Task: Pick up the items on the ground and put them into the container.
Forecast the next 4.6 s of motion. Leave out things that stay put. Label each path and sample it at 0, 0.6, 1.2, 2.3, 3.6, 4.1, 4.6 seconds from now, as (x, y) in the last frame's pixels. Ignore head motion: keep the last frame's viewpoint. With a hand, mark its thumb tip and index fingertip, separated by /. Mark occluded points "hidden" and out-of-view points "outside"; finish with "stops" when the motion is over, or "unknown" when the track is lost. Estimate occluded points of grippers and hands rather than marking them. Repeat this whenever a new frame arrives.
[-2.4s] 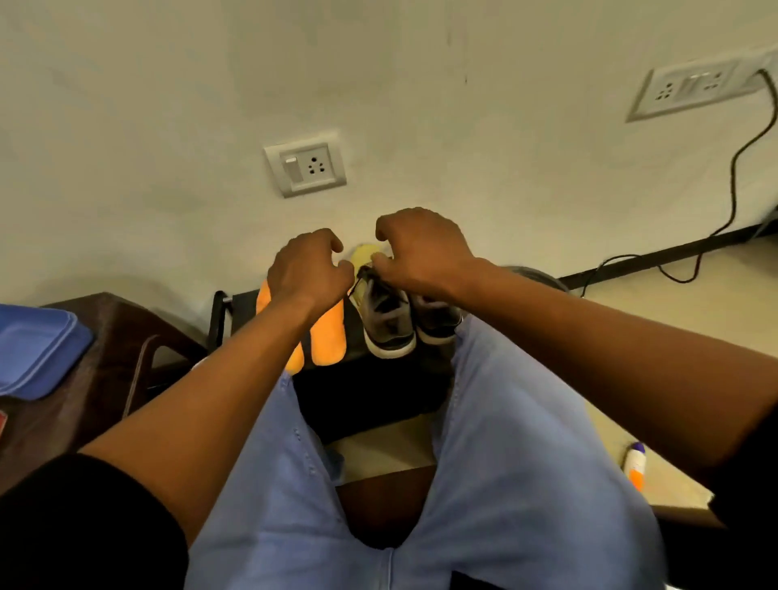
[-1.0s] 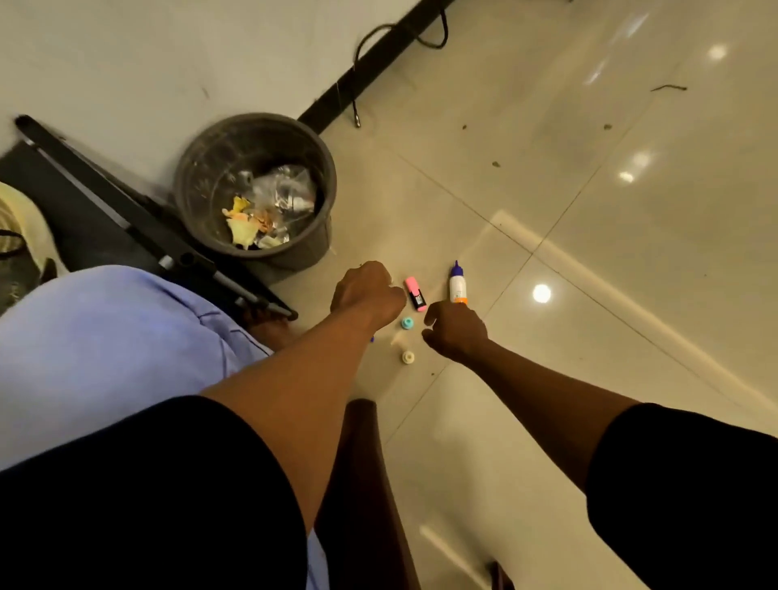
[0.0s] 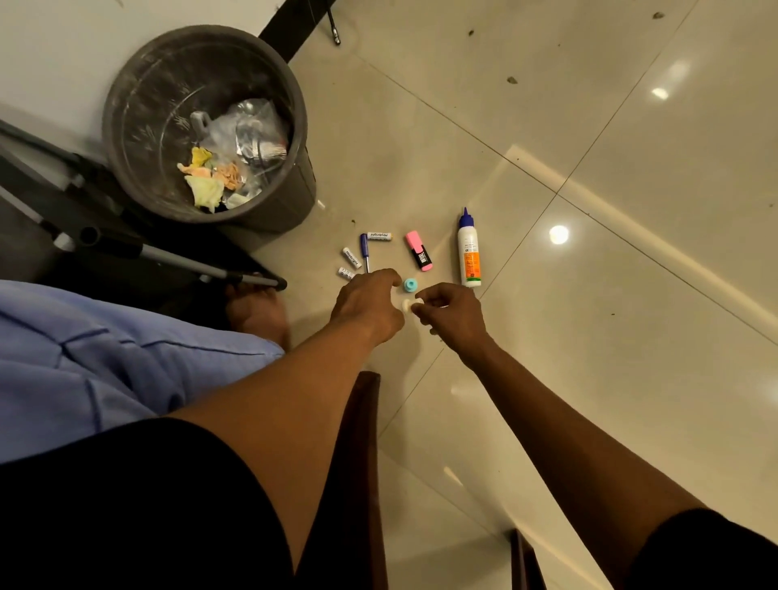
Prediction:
small cream cap: (412, 305) (393, 300) (376, 301) hidden hidden hidden hidden
small teal cap: (411, 285) (410, 285) (409, 294) hidden hidden outside outside
left hand: (396, 311)/(395, 273) (388, 310)/(385, 285) (376, 305)/(373, 298) unknown
right hand: (415, 304)/(418, 301) (416, 290)/(415, 285) (407, 300)/(409, 288) unknown

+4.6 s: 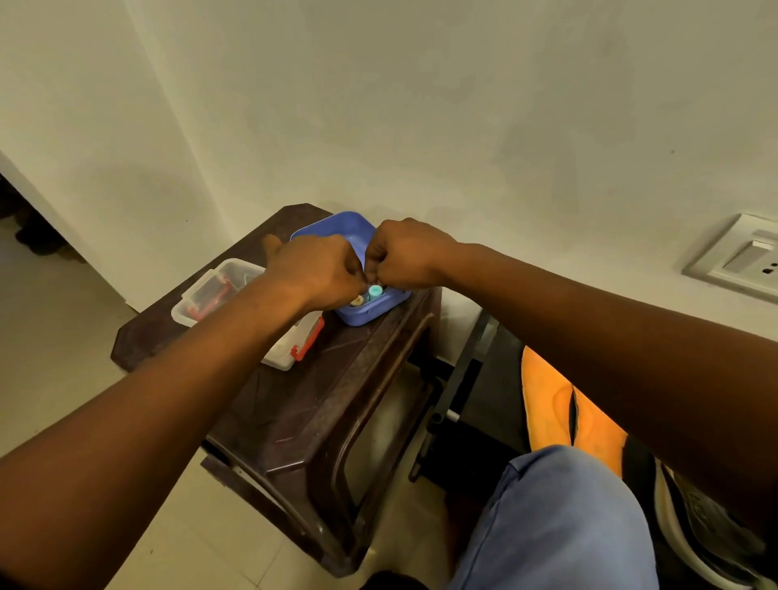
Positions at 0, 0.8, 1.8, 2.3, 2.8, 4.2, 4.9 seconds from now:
left hand: (356, 275)/(356, 282) outside outside outside outside outside outside
right hand: (382, 268)/(378, 275) outside outside outside outside outside outside

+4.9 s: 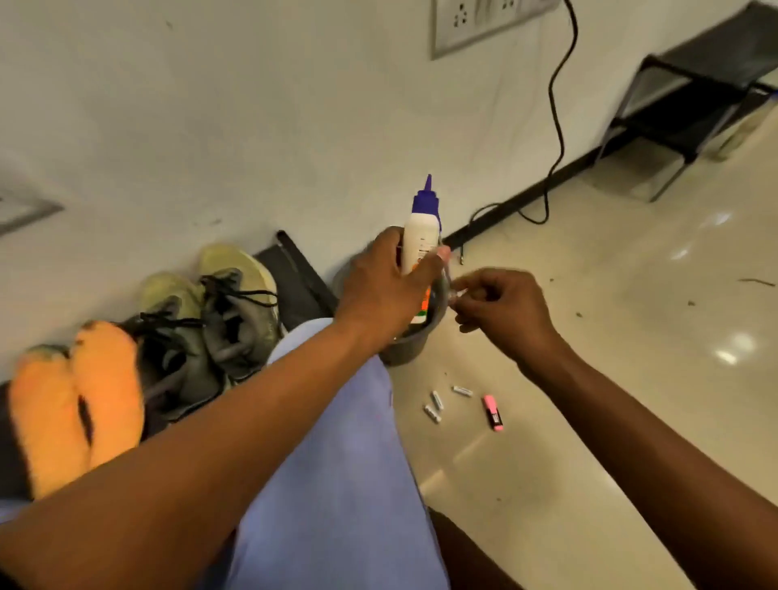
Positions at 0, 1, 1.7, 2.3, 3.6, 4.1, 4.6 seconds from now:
white glue bottle with blue nozzle: (421, 253) outside outside outside outside outside outside
left hand: (442, 241)/(420, 240) outside outside outside outside outside outside
right hand: (453, 302)/(451, 292) outside outside outside outside outside outside

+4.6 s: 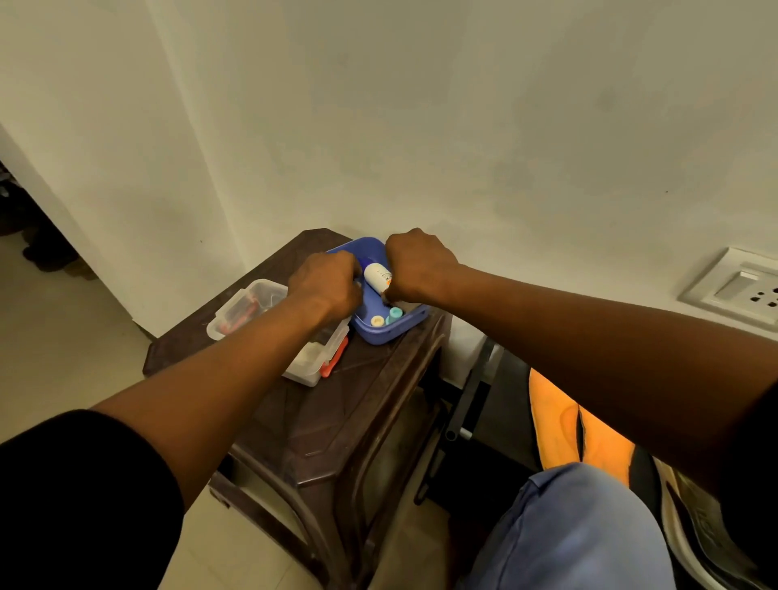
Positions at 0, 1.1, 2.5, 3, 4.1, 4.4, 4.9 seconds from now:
left hand: (356, 280)/(359, 276) outside outside outside outside outside outside
right hand: (385, 283)/(393, 262) outside outside outside outside outside outside

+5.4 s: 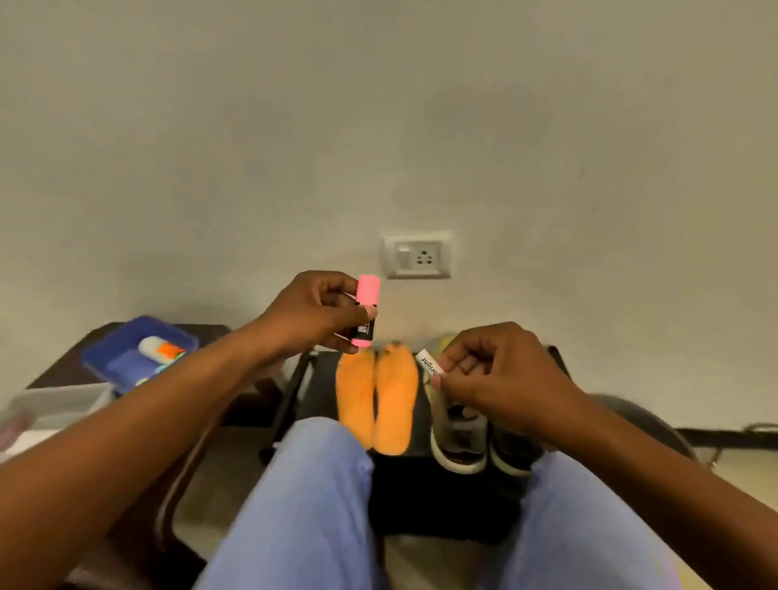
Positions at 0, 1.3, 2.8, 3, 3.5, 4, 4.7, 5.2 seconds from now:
pink highlighter: (365, 310) (94, 341) (125, 366) (140, 366) stops
small white battery: (429, 365) hidden (134, 385) stops
left hand: (371, 314)/(370, 305) (91, 336)/(83, 330) (98, 364)/(92, 342) (89, 363)/(88, 342) (178, 313)/(190, 299) (518, 330)/(537, 328) (714, 534)/(718, 523) outside
right hand: (439, 384)/(440, 379) (136, 372)/(137, 379) (137, 359)/(131, 357) (139, 351)/(143, 350) (223, 306)/(218, 301) (578, 357)/(569, 349) outside outside

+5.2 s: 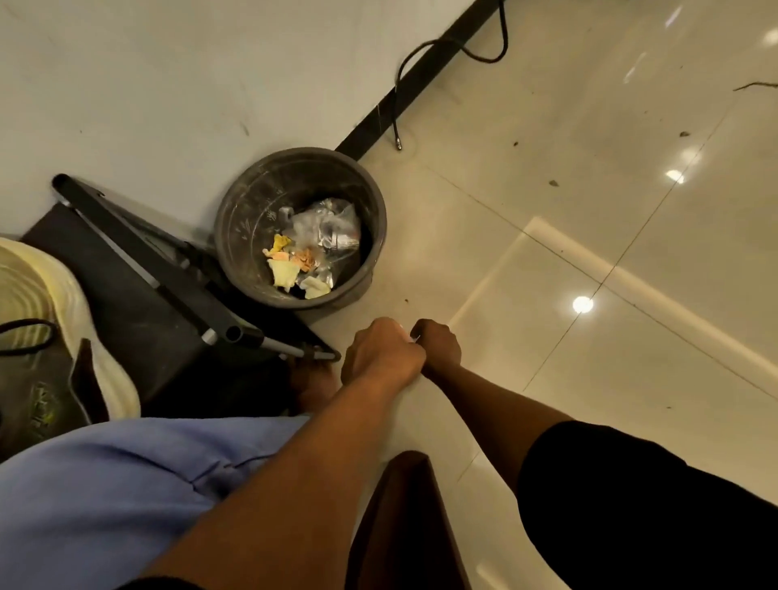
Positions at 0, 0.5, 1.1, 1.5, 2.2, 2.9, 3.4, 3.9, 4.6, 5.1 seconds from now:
small white battery: (402, 336) (406, 332) (395, 315) (376, 319) (401, 275) hidden hidden hidden hidden hidden
small white battery: (402, 361) (402, 361) (402, 361) (394, 359) (402, 320) hidden hidden hidden hidden hidden
left hand: (408, 343)/(410, 337) (423, 361)/(425, 359) (400, 316)/(403, 322) (388, 321)/(380, 322) (398, 281)/(386, 273) unknown
right hand: (417, 347)/(414, 339) (417, 339)/(419, 337) (407, 341)/(405, 337) (394, 365)/(401, 354) (397, 326)/(401, 326) unknown

